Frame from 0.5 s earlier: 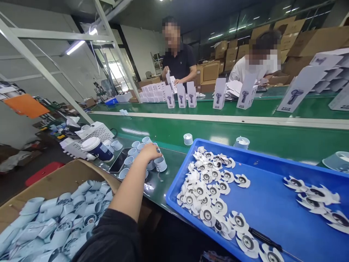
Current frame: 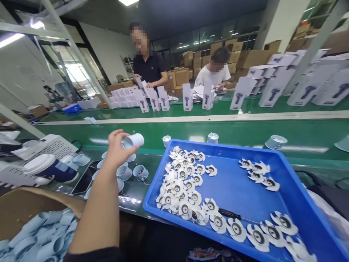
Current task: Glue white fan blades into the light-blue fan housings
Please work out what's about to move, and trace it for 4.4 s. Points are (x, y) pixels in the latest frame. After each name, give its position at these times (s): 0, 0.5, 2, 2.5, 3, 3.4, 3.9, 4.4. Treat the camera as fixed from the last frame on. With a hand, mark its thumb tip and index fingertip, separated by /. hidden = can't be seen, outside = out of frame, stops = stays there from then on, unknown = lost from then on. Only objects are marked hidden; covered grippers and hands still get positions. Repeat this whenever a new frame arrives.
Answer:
light-blue fan housing: (133, 142) (242, 220) (178, 179) (173, 182) (173, 183) (172, 182) (194, 207) (204, 214)
white fan blade: hidden hidden (211, 205) (215, 188) (217, 185) (213, 193) (217, 206) (205, 214)
left hand: (141, 143)/(131, 137) (250, 247)/(245, 202) (189, 184)/(183, 168) (188, 188)/(182, 171) (187, 192)/(180, 174) (186, 189)/(177, 173) (200, 208)/(202, 193) (211, 212)/(214, 199)

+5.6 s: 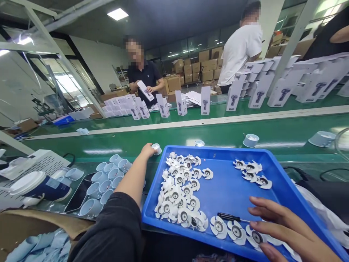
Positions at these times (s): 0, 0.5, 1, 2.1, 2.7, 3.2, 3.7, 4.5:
light-blue fan housing: (156, 150) (174, 150) stops
light-blue fan housing: hidden (141, 180) (161, 175) (252, 243) (162, 177) (164, 182) (165, 184) (186, 226)
white fan blade: hidden hidden hidden hidden (200, 219) (200, 219) (199, 203) (186, 226)
left hand: (158, 145)/(154, 143) (140, 185)/(138, 175) (166, 185)/(155, 163) outside/(263, 229) (177, 178)/(167, 166) (177, 186)/(168, 170) (178, 188)/(171, 173) (196, 227)/(194, 212)

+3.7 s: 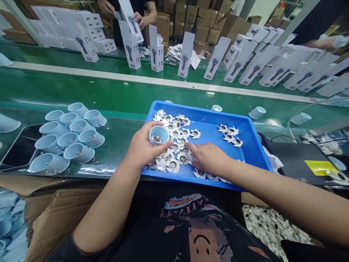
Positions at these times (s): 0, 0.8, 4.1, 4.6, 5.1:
light-blue fan housing: (159, 136) (189, 172) (166, 99) stops
light-blue fan housing: (95, 118) (95, 118) (246, 184) (199, 152) (160, 138)
white fan blade: (184, 157) (188, 171) (172, 98) (172, 98) hidden
white glue dispenser: (333, 159) (333, 159) hidden hidden (334, 144)
left hand: (172, 141)/(163, 127) (192, 172)/(191, 161) (258, 187)/(256, 174) (211, 162)/(208, 137) (176, 141)/(166, 126)
right hand: (194, 162)/(186, 149) (197, 173)/(188, 165) unknown

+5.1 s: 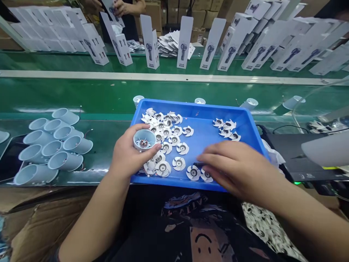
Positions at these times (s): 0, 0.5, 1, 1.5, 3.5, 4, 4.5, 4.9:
light-blue fan housing: (144, 141) (146, 143) (148, 146) (156, 148) (121, 99) stops
light-blue fan housing: (65, 116) (65, 116) (65, 116) (65, 116) hidden (64, 48) (243, 176) (257, 191)
white fan blade: (193, 172) (198, 142) (198, 144) (197, 159) (120, 94) stops
white glue dispenser: (328, 148) (328, 148) (328, 148) (328, 148) (328, 148) (328, 148) outside hidden
left hand: (160, 144)/(149, 129) (159, 148)/(152, 133) (161, 151)/(154, 134) (162, 159)/(158, 131) unknown

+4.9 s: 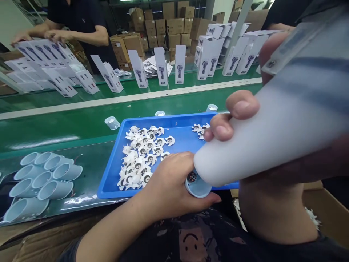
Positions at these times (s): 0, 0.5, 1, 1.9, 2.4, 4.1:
light-blue fan housing: (198, 183) (162, 161) (131, 154) (134, 159) (135, 160) (160, 181)
white fan blade: (194, 178) (194, 178) (194, 178) (188, 162) hidden (167, 184)
white glue dispenser: (273, 127) (277, 138) (265, 129) (265, 129) (265, 129) hidden
left hand: (217, 197)/(205, 176) (170, 169)/(164, 148) (140, 155)/(131, 146) (140, 161)/(135, 150) (141, 164)/(136, 151) (155, 193)/(151, 167)

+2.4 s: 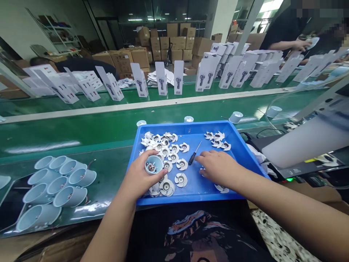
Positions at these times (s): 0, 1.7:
light-blue fan housing: (154, 165) (178, 192)
left hand: (165, 168)/(158, 156) (184, 199)/(180, 172)
right hand: (201, 170)/(197, 162) (197, 203)/(191, 192)

